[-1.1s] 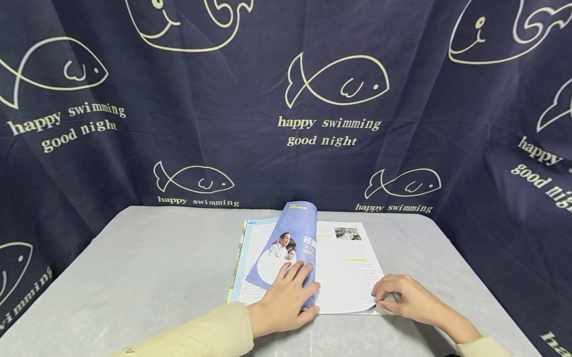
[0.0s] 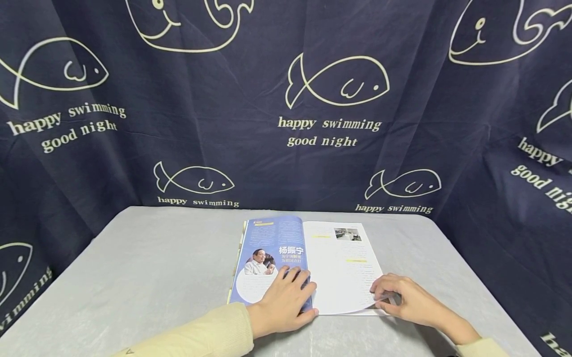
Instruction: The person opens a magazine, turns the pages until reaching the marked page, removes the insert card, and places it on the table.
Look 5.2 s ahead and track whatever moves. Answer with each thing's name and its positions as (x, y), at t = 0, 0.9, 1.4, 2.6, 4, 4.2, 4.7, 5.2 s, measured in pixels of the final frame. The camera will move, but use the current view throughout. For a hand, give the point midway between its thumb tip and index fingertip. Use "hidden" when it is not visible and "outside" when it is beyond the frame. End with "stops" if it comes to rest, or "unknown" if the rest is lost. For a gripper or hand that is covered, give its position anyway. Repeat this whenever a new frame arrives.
left hand: (322, 301) (325, 303) (327, 303) (327, 298) (327, 285) (329, 286) stops
right hand: (383, 305) (384, 289) (385, 284) (385, 267) (376, 279) (376, 280) (374, 279) (371, 274)

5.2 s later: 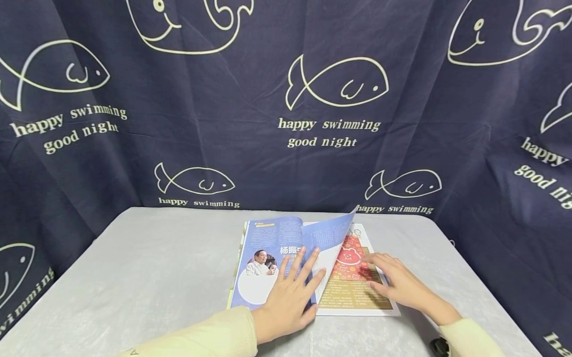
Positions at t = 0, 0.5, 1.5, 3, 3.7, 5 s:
left hand: (327, 289) (326, 290) (320, 293) (316, 296) stops
right hand: (371, 274) (368, 267) (366, 256) (362, 244) stops

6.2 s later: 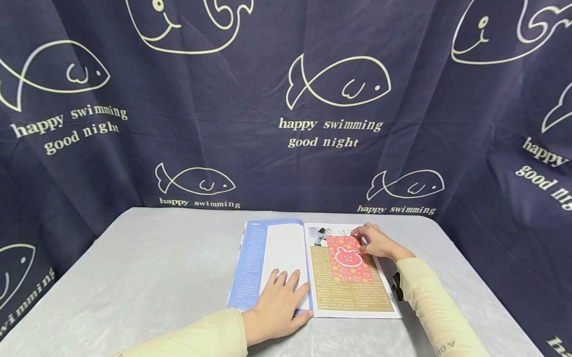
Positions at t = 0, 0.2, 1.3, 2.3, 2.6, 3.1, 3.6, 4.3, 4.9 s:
red card with bear drawing: (349, 259) (349, 259) (349, 257) (350, 256) (351, 255) (351, 254) (355, 252) (373, 254) (395, 258)
right hand: (361, 244) (361, 245) (363, 243) (365, 241) (366, 239) (366, 235) (370, 233) (388, 236) (411, 240)

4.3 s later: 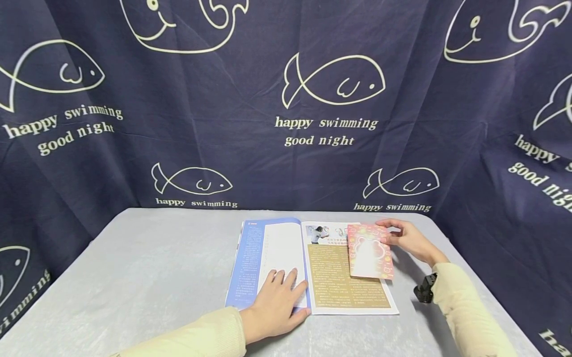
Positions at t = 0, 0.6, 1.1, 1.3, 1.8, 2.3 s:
red card with bear drawing: (369, 252) (391, 255) (405, 259) (407, 260) (405, 263) (401, 264)
right hand: (385, 234) (407, 237) (420, 242) (422, 242) (418, 245) (415, 244)

